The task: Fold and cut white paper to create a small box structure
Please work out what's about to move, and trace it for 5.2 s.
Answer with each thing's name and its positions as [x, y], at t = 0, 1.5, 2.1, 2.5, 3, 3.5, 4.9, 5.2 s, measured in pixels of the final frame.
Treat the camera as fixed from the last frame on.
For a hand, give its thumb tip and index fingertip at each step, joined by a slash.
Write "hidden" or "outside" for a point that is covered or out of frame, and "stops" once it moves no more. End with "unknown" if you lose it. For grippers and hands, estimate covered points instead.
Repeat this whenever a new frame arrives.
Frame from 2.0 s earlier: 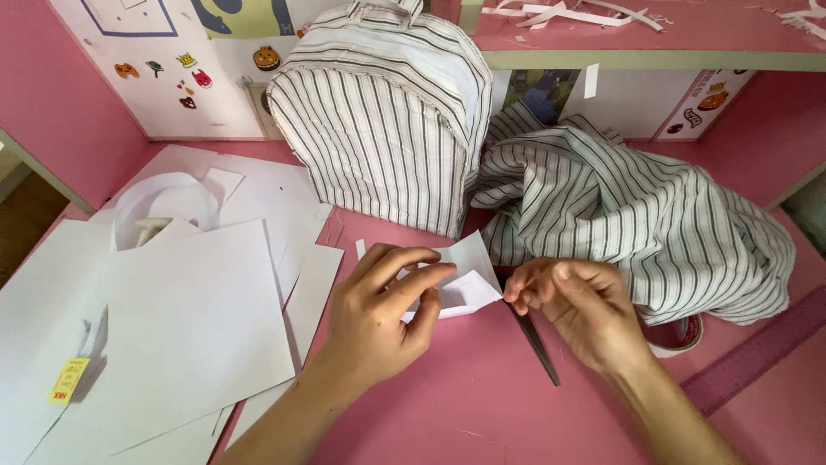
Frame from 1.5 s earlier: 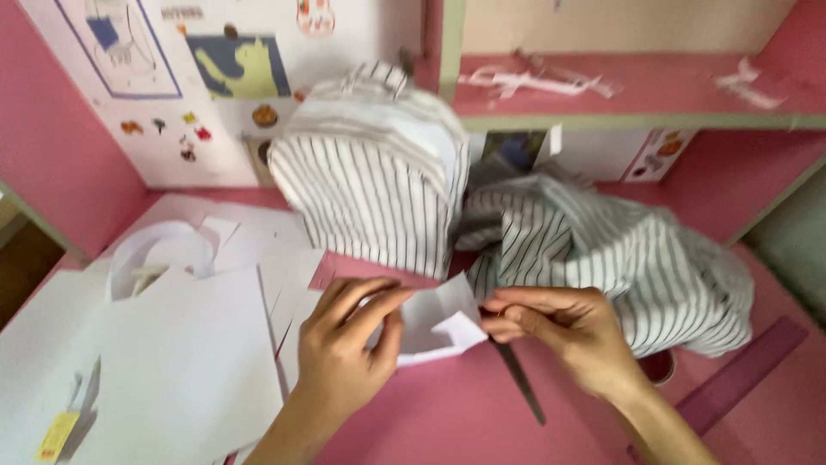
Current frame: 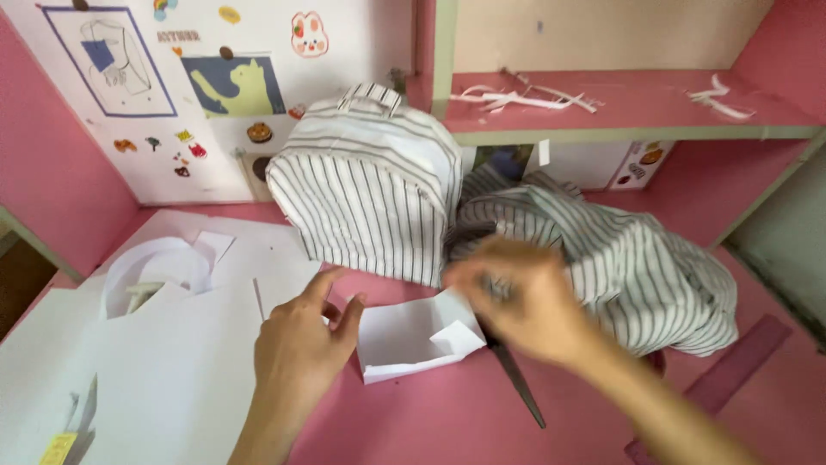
folded white paper box: [417, 336] [450, 314] [444, 317] [461, 323] [460, 331] [465, 321] [479, 322] [485, 321]
left hand: [360, 300]/[347, 274] [407, 365]/[406, 364] [398, 382]/[392, 407] [408, 389]/[410, 408] [406, 392]/[415, 413] [457, 378]/[447, 410] [429, 361]/[421, 391] [428, 358]/[420, 382]
right hand: [450, 283]/[447, 281] [433, 356]/[426, 362] [452, 404]/[452, 385] [466, 398]/[454, 388] [462, 382]/[459, 381] [481, 374]/[483, 379] [472, 372]/[465, 369] [476, 367]/[468, 368]

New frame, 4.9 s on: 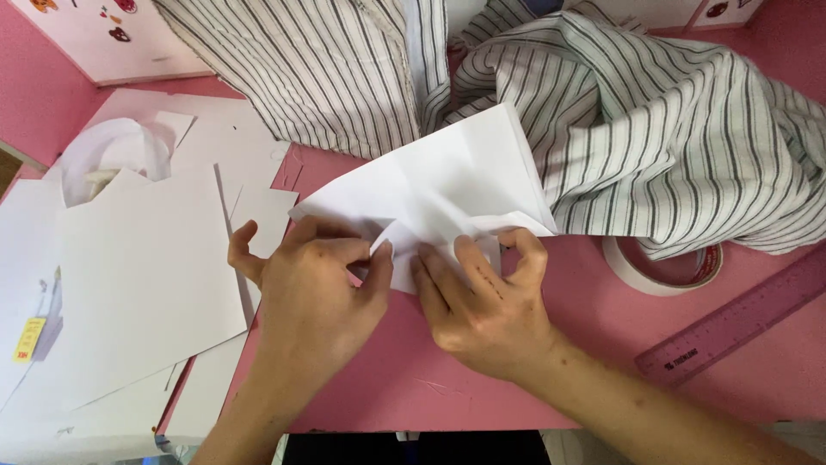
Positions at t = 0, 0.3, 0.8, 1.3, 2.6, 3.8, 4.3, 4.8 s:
folded white paper box: [432, 196] [439, 195] [453, 206] [446, 200] [426, 196] [409, 204] [398, 193] [397, 207]
left hand: [383, 251]/[374, 285] [382, 247]/[371, 275] [366, 249]/[364, 265] [387, 253]/[352, 312] [388, 267]/[371, 246] [362, 226]/[371, 241] [372, 201]/[343, 190] [373, 201]/[345, 182]
right hand: [432, 264]/[424, 261] [439, 258]/[429, 259] [444, 255]/[438, 261] [435, 265]/[426, 258] [421, 257]/[412, 263] [457, 234]/[445, 208] [396, 192]/[383, 182] [395, 199]/[383, 199]

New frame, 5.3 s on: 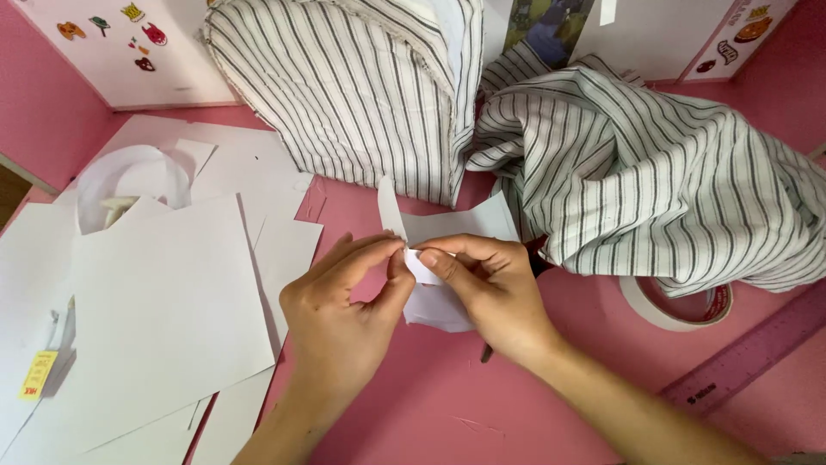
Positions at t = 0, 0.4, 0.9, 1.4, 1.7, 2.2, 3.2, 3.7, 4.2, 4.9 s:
folded white paper box: [439, 256] [441, 247] [437, 252] [436, 252] [439, 251] [437, 240] [442, 233] [433, 237] [431, 240] [426, 237]
small white tape backing scrap: hidden hidden hidden hidden hidden [433, 263] [403, 274] [454, 294] [453, 298] hidden
left hand: [396, 250]/[403, 247] [407, 260]/[408, 246] [402, 267]/[408, 260] [409, 253]/[408, 233] [412, 251]/[413, 268] [411, 267]/[409, 284] [398, 282]/[388, 286] [451, 295]/[445, 286] [449, 292]/[451, 280] [387, 258]/[406, 240]
right hand: [427, 255]/[417, 253] [423, 260]/[414, 252] [433, 250]/[424, 259] [433, 247]/[423, 245] [436, 248]/[430, 257] [464, 223]/[457, 231] [472, 210]/[468, 218] [460, 224]/[452, 228] [457, 227]/[447, 226] [430, 264]/[417, 252]

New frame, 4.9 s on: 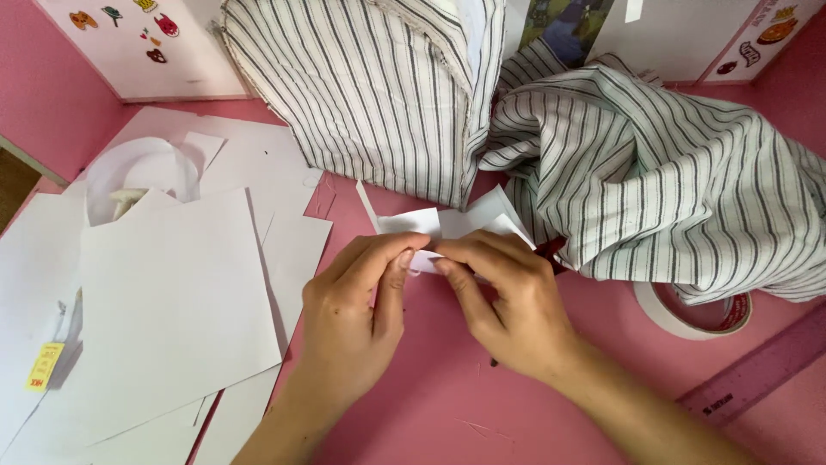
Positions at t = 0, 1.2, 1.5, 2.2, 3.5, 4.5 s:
folded white paper box: [441, 235] [450, 248] [455, 240] [453, 249] stops
small white tape backing scrap: hidden hidden [410, 266] [429, 288] hidden hidden
left hand: [400, 256]/[420, 237] [416, 268]/[414, 270] [401, 256]/[397, 255] [419, 270]/[442, 295] [407, 281]/[393, 210] [364, 264]/[378, 237]
right hand: [443, 262]/[431, 250] [451, 260]/[444, 274] [459, 250]/[446, 250] [451, 275]/[445, 308] [458, 262]/[449, 256] outside

